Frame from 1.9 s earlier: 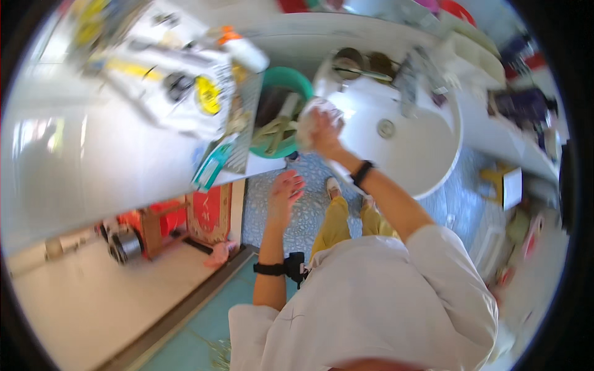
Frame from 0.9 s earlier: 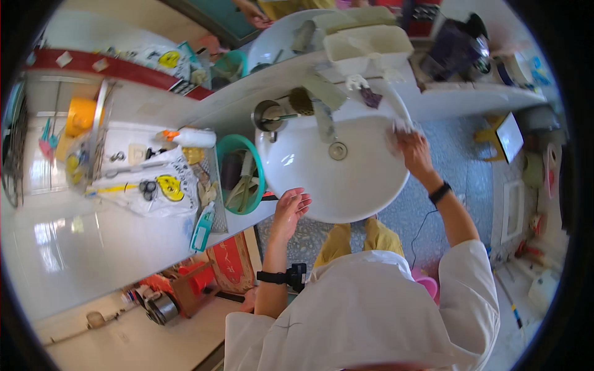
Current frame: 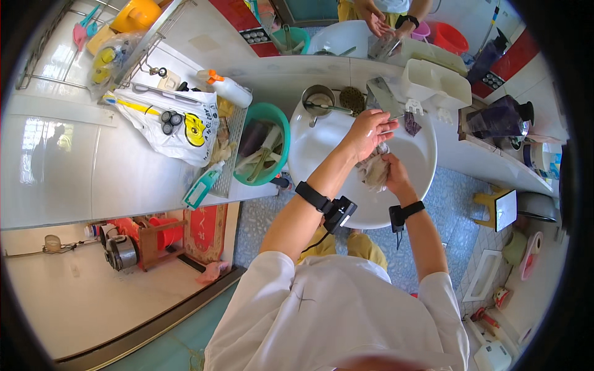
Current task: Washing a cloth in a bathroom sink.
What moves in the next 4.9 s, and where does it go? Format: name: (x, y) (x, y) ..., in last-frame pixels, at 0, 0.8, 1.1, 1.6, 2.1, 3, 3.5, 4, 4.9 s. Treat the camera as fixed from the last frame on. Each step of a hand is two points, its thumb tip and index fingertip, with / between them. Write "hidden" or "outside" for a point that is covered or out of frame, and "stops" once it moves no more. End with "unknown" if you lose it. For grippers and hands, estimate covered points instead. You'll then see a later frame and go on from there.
white and pink cloth: (374, 170) (364, 170) (362, 162) (362, 158) (369, 158) (342, 154) (368, 158) (378, 162) (373, 157)
left hand: (386, 112)/(386, 116) (375, 101)/(378, 104) (357, 114)/(360, 107) (360, 138)/(375, 141) (365, 151)/(359, 144) (334, 138)/(335, 138) (357, 141)/(365, 150) (374, 149)/(380, 159) (370, 156)/(372, 158)
right hand: (384, 155)/(377, 154) (373, 153)/(366, 154) (369, 143)/(363, 142) (359, 160)/(365, 147) (381, 146)/(375, 142) (371, 150)/(369, 144) (381, 162)/(376, 148) (391, 146)/(377, 141) (380, 150)/(381, 147)

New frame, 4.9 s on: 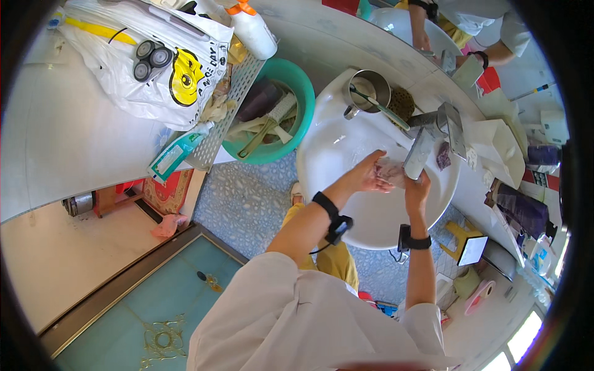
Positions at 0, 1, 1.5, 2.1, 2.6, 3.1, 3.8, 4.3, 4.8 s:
white and pink cloth: (391, 172) (380, 166) (411, 176) (381, 192) (392, 210) (393, 203) (394, 209) (394, 214) (393, 219)
left hand: (386, 168)/(388, 171) (382, 180)/(383, 161) (414, 167)/(417, 170) (386, 178)/(387, 185) (403, 205)/(402, 211) (383, 216)/(381, 195) (427, 208)/(431, 207) (415, 249)/(411, 245) (400, 250)/(399, 247)
right hand: (404, 170)/(404, 166) (397, 166)/(395, 158) (451, 183)/(457, 164) (429, 195)/(444, 173) (411, 180)/(405, 169) (399, 190)/(391, 189) (429, 206)/(422, 205) (383, 202)/(383, 204) (381, 205)/(378, 208)

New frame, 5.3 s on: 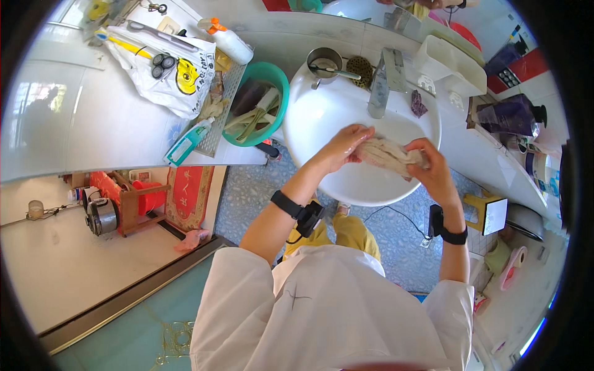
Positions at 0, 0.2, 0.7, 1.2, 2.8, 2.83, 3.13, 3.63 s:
white and pink cloth: (389, 156) (394, 165) (391, 185) (155, 236) (74, 131) (74, 128) (70, 111) (64, 116)
left hand: (371, 133)/(372, 136) (366, 138)/(358, 137) (362, 201)/(359, 174) (145, 254)/(149, 238) (74, 133)/(79, 126) (74, 130)/(80, 124) (63, 119)/(66, 110) (60, 113)/(63, 109)
right hand: (409, 165)/(408, 151) (410, 169)/(412, 161) (409, 176)/(404, 163) (158, 225)/(156, 215) (69, 135)/(71, 129) (69, 131)/(72, 126) (74, 103)/(75, 105) (64, 111)/(65, 113)

